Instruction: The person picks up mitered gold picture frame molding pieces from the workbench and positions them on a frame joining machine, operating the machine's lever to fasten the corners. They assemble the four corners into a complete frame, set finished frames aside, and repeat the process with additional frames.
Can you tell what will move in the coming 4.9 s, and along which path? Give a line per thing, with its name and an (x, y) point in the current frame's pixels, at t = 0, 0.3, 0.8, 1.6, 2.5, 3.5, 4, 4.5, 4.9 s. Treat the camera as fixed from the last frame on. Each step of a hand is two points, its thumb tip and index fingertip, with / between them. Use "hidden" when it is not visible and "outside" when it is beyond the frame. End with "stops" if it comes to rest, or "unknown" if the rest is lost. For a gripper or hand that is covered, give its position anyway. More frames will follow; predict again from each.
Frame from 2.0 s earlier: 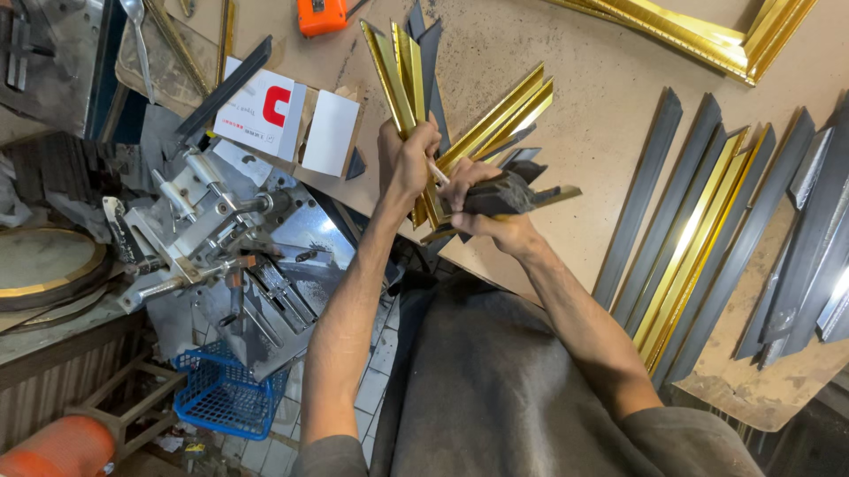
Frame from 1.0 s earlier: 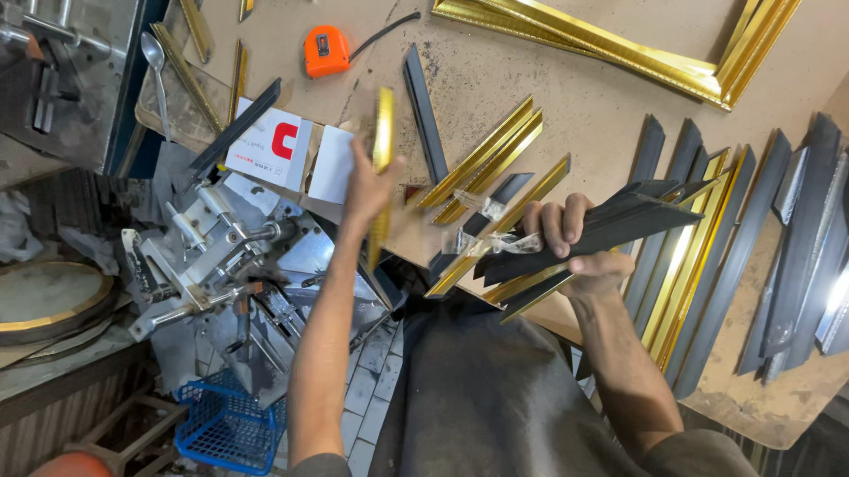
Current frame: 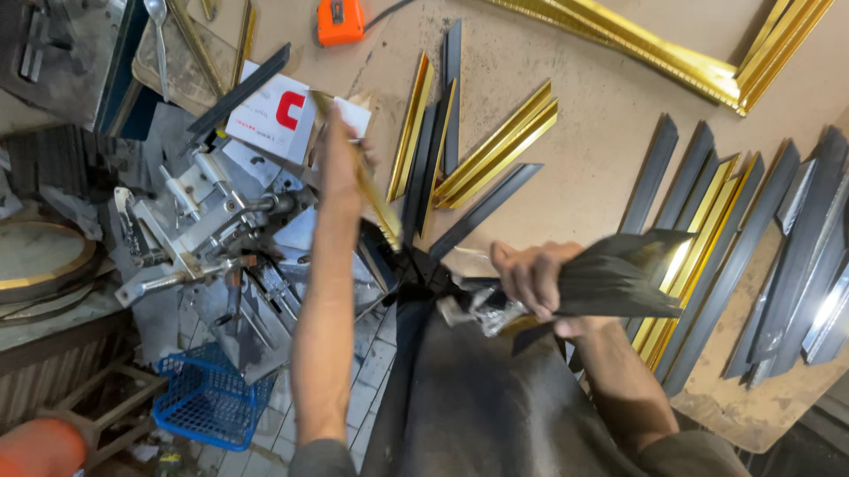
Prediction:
bundle of short gold molding pieces: (604, 281) (552, 208) (469, 203) (476, 207) (549, 211) (436, 173) (462, 172) (472, 168) (471, 158)
single short gold molding strip: (365, 179) (430, 176) hidden hidden hidden hidden hidden hidden hidden
clear plastic wrapping strip: (484, 313) (493, 212) hidden hidden (525, 237) (457, 208) (484, 223) (485, 277) (500, 290)
left hand: (334, 108)/(353, 131) (445, 147)/(414, 106) (484, 201)/(481, 177) (470, 189)/(472, 188) (479, 142)/(454, 104) (433, 124)/(446, 138) (464, 113)/(475, 133) (457, 98)/(470, 115) (452, 81)/(465, 99)
right hand: (558, 329)/(553, 307) (537, 189)/(533, 188) (506, 209)/(491, 169) (490, 219)/(485, 198) (535, 215)/(544, 198) (459, 216)/(498, 236) (498, 225)/(527, 255) (531, 292)/(529, 271) (552, 307)/(546, 290)

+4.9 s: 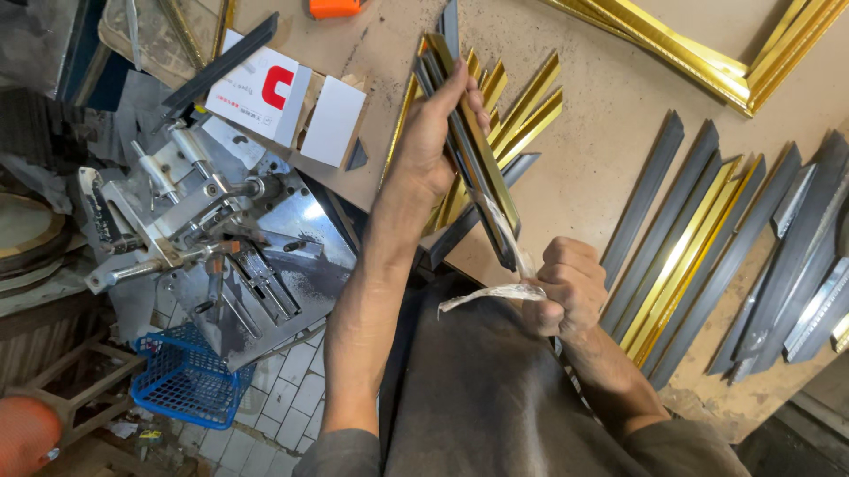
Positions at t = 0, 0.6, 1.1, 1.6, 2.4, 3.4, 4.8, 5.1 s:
bundle of short gold molding pieces: (470, 148) (295, 103) (387, 102) (401, 96) (463, 142) (462, 129) (473, 168) (482, 119)
clear plastic wrapping strip: (497, 289) (511, 139) hidden hidden hidden hidden hidden hidden
left hand: (453, 65)/(466, 85) (244, 58)/(269, 67) (412, 113)/(400, 114) (416, 109)/(405, 108) (466, 109)/(447, 111) (485, 114)/(448, 88) (508, 186)/(473, 115) (487, 160)/(440, 109)
right hand: (551, 309)/(543, 290) (550, 240)/(561, 248) outside unknown

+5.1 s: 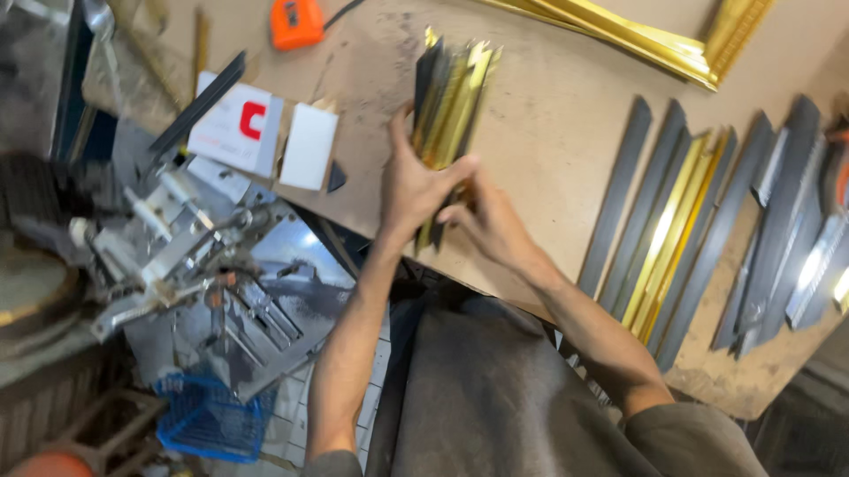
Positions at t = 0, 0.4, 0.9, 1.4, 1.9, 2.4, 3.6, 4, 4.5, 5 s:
bundle of short gold molding pieces: (451, 126) (410, 168) (394, 156) (428, 165) (444, 159) (443, 164) (429, 174) stops
bundle of long black and gold molding pieces: (674, 232) (674, 232) (643, 239) (616, 222) (614, 231) (636, 226) (566, 310) stops
short gold frame molding piece: hidden hidden hidden hidden hidden hidden (268, 276) (260, 285) (278, 270) (296, 221)
long gold frame molding piece: hidden hidden hidden hidden hidden hidden (324, 302) (315, 288) (342, 273) (332, 236)
left hand: (465, 164)/(415, 121) (432, 184)/(366, 129) (422, 199)/(395, 131) (444, 203)/(412, 135) (470, 198)/(448, 132) (440, 173)/(418, 154) (276, 298)/(255, 287) (276, 300)/(253, 290) (289, 288)/(275, 281) (284, 253)/(261, 238)
right hand: (442, 208)/(450, 169) (439, 226)/(466, 181) (598, 245)/(683, 231) (566, 235)/(637, 207) (640, 229)/(676, 207) (670, 226)/(683, 226) (348, 276)/(333, 264) (325, 260)/(310, 250) (347, 242)/(329, 233) (366, 216)/(370, 216)

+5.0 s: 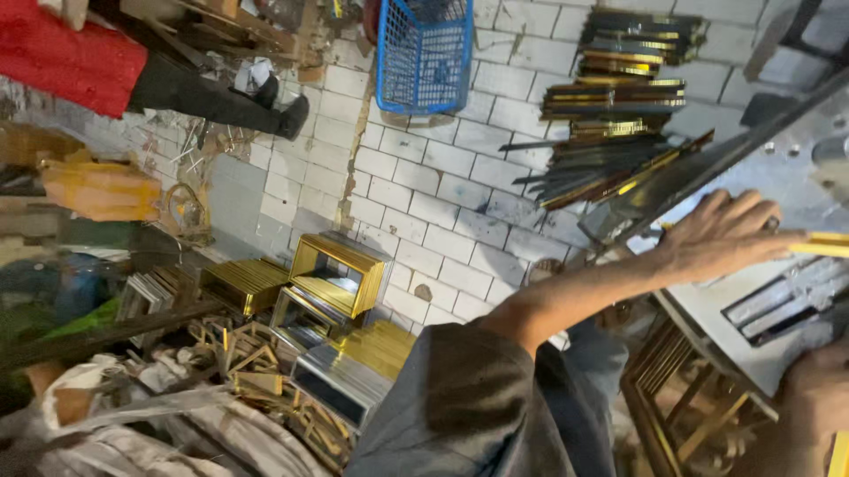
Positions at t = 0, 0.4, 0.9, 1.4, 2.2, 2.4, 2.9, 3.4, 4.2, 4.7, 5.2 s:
short gold frame molding piece: (816, 244) (826, 243) (764, 236) (760, 238) (664, 247) outside outside hidden hidden hidden hidden
long gold frame molding piece: outside outside (842, 404) outside (734, 407) outside outside stops
short gold frame molding piece: hidden hidden hidden hidden hidden hidden hidden (788, 420) (753, 232) (761, 227) (747, 238)
long gold frame molding piece: hidden hidden hidden hidden hidden hidden hidden outside (811, 404) (808, 396) (802, 406)
left hand: (796, 254)/(834, 227) (798, 256)/(830, 230) (730, 249)/(749, 240) (722, 249)/(750, 232) (626, 249)/(639, 232) (612, 258)/(614, 242) outside (741, 395)/(757, 383) (715, 250)/(746, 228) (735, 239)/(757, 219) (721, 250)/(748, 234)
right hand: (839, 360)/(827, 356) (826, 335)/(823, 341) (803, 334)/(842, 316) (798, 321)/(824, 310) (679, 422)/(719, 404) outside outside outside (795, 313)/(830, 301) (802, 304)/(837, 298) (799, 321)/(830, 315)

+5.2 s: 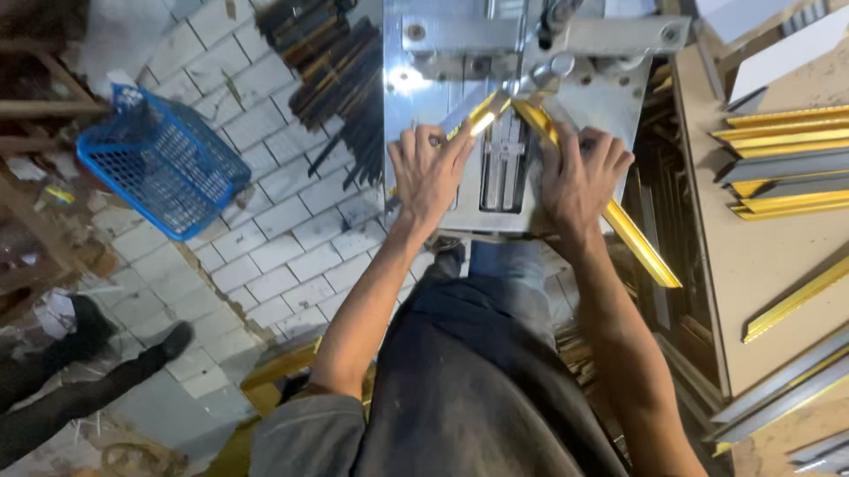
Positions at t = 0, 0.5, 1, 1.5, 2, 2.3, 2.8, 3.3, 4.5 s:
short gold frame molding piece: hidden hidden hidden hidden hidden (708, 169) (549, 119) (542, 122) (546, 112)
long gold frame molding piece: (799, 298) (799, 298) (799, 298) outside (705, 325) (562, 311) (493, 295) stops
short gold frame molding piece: (471, 122) (474, 119) (383, 296) (401, 336) (375, 323) (324, 343) (364, 307) stops
long gold frame molding piece: (597, 196) (602, 181) (506, 254) (532, 275) (555, 324) (448, 315) (408, 168) (406, 177) (408, 181)
left hand: (467, 143)/(468, 120) (467, 142)/(459, 124) (498, 245)/(501, 228) (512, 264)/(507, 255) (539, 306)/(514, 298) (430, 297)/(422, 291) (416, 177)/(422, 150) (468, 139)/(467, 108) (478, 131)/(460, 99)
right hand: (548, 144)/(557, 126) (559, 156)/(595, 116) (646, 256)/(671, 244) outside/(844, 237) (699, 275)/(701, 261) (658, 239)/(671, 235) (567, 163)/(569, 142) (551, 148)/(550, 121) (557, 138)/(563, 116)

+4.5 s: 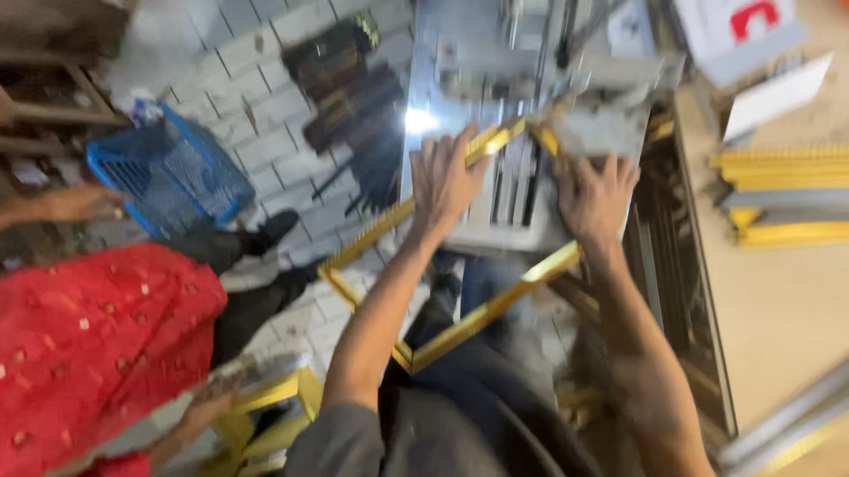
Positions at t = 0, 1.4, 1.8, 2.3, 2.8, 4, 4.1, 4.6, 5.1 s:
short gold frame molding piece: (550, 148) (315, 307) (354, 326) (361, 321) (365, 314) (373, 260) (433, 209) hidden hidden
long gold frame molding piece: (494, 307) (399, 229) (418, 215) (414, 196) (413, 208) (525, 223) (634, 193) hidden hidden
short gold frame molding piece: (365, 318) (549, 224) (545, 165) (550, 154) (553, 148) (635, 248) (759, 271) hidden hidden
long gold frame molding piece: (418, 199) (471, 325) (483, 319) (495, 309) (495, 303) (486, 308) (567, 287) hidden hidden
left hand: (488, 156)/(474, 125) (533, 162)/(526, 150) (503, 159)/(494, 139) (480, 165)/(480, 141) (486, 155)/(483, 136) (417, 231)/(385, 215) (440, 208)/(413, 190) (549, 278)/(539, 247) (595, 268)/(585, 239)
right hand: (561, 169)/(568, 149) (468, 323)/(467, 332) (553, 196)/(554, 173) (551, 176)/(558, 158) (554, 165)/(563, 156) (535, 310)/(523, 289) (604, 304)/(601, 283) outside (804, 191)/(823, 173)

